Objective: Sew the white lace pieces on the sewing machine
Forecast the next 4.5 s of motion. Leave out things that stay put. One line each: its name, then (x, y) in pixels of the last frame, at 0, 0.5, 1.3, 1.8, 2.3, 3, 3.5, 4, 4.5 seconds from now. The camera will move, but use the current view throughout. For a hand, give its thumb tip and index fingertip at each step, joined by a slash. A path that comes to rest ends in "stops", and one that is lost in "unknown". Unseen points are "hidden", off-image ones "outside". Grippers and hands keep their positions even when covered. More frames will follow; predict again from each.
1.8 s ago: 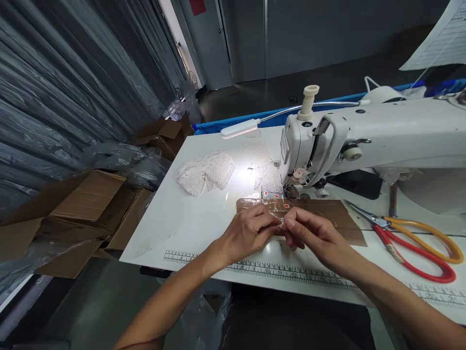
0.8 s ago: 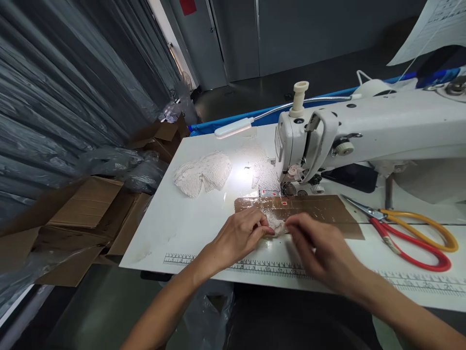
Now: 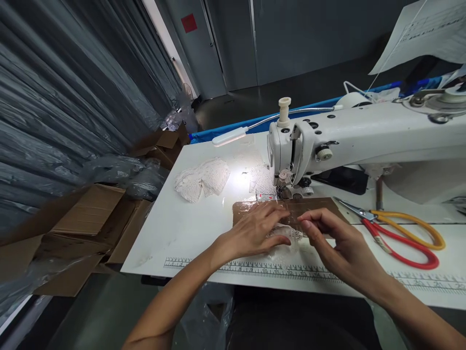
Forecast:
white lace piece: (288, 232) (260, 205) (268, 230) (266, 221) (269, 224) (264, 210) (263, 213) stops
left hand: (292, 247)/(293, 222) (263, 205)/(260, 203) (270, 209)/(265, 211) (262, 200)/(261, 199) (270, 211)/(268, 211) (283, 229)/(282, 226) (280, 224)/(280, 219) (276, 222)/(274, 197) (278, 219)/(278, 219)
right hand: (305, 230)/(299, 225) (329, 214)/(323, 215) (273, 218)/(279, 221) (283, 207)/(285, 212) (283, 226)/(278, 227) (299, 211)/(295, 213) (349, 333)/(335, 315) (273, 221)/(272, 214) (277, 209)/(280, 214)

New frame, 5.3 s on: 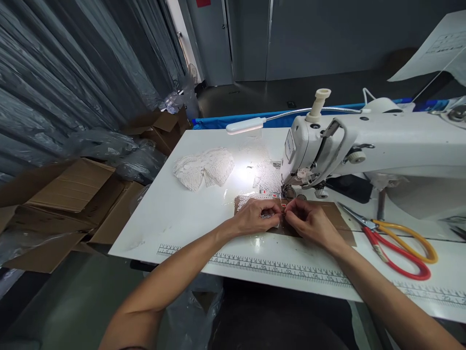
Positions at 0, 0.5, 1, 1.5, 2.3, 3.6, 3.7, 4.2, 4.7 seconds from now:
white lace piece: (264, 209) (263, 211) (262, 210) (262, 211) (262, 211) (306, 197) stops
left hand: (279, 218)/(280, 221) (278, 218)/(279, 221) (277, 219)/(279, 221) (277, 218)/(280, 221) (282, 231)/(283, 223) unknown
right hand: (286, 214)/(288, 217) (283, 217)/(284, 220) (284, 216)/(285, 217) (284, 216)/(287, 220) (318, 212)/(323, 214) outside outside outside outside

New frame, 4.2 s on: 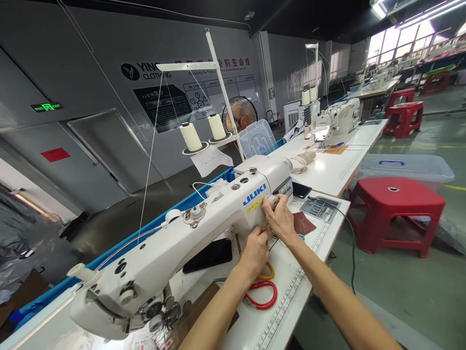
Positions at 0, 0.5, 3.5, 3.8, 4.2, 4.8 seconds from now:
white lace piece: (138, 343) (138, 343) (138, 343) (138, 343) (138, 343) outside
left hand: (262, 241)/(275, 235) (261, 242)/(274, 238) outside outside outside outside
right hand: (264, 201)/(273, 199) (268, 197)/(273, 198) (200, 234)/(198, 210) (198, 225)/(199, 199) unknown

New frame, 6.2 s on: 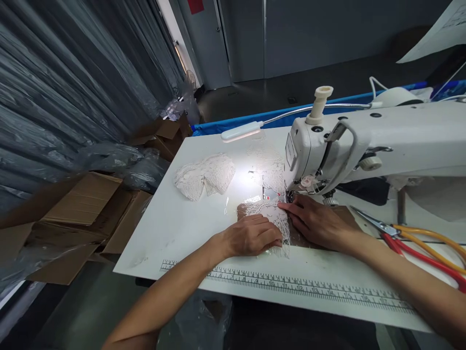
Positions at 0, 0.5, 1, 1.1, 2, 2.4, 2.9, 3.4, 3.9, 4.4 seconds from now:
white lace piece: (271, 222) (271, 221) (276, 221) (277, 220) (278, 227) (280, 233) (280, 224) stops
left hand: (283, 245)/(279, 241) (279, 247)/(275, 247) (279, 245)/(278, 246) (279, 245)/(277, 246) (282, 238)/(280, 228) (282, 220)/(282, 207) (286, 215)/(287, 203) (284, 215)/(288, 202) (285, 216)/(289, 203) (285, 215)/(287, 206)
right hand: (293, 217)/(281, 206) (297, 220)/(281, 208) (298, 221)/(283, 209) (299, 220)/(284, 208) (301, 231)/(283, 226) (301, 232)/(283, 226) (304, 228)/(286, 218) stops

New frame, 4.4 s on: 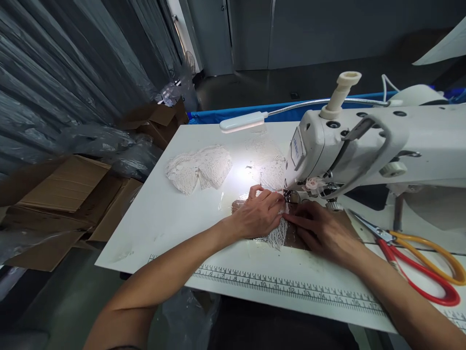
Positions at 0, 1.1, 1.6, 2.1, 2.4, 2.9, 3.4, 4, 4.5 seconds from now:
white lace piece: (276, 227) (281, 218) (276, 208) (279, 206) (280, 211) (278, 210) (279, 212) (279, 209) (277, 208)
left hand: (282, 215)/(284, 206) (281, 200)/(277, 200) (282, 193)/(280, 192) (281, 228)/(283, 226) (280, 227)/(285, 224) (281, 222)/(281, 222) (285, 223)/(285, 222) (285, 222)/(283, 224) (283, 229)/(281, 228)
right hand: (300, 228)/(283, 218) (299, 218)/(280, 208) (305, 223)/(294, 210) (304, 222)/(293, 211) (313, 217)/(298, 211) (312, 204)/(304, 207) (297, 224)/(290, 217) (329, 226)/(331, 239) (302, 221)/(286, 207)

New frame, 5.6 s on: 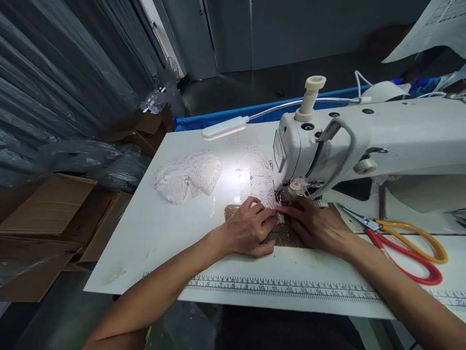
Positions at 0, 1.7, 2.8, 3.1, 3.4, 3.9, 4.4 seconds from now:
white lace piece: (266, 197) (261, 182) (257, 175) stops
white lace piece: hidden hidden (186, 180) (190, 179) (184, 180) (275, 266) (284, 227)
left hand: (275, 240)/(278, 222) (280, 233)/(273, 203) (207, 174)/(198, 163) (172, 175)/(178, 174) (175, 174)/(180, 174) (273, 265)/(283, 249) (256, 213)/(258, 204)
right hand: (294, 218)/(277, 206) (304, 204)/(296, 202) unknown

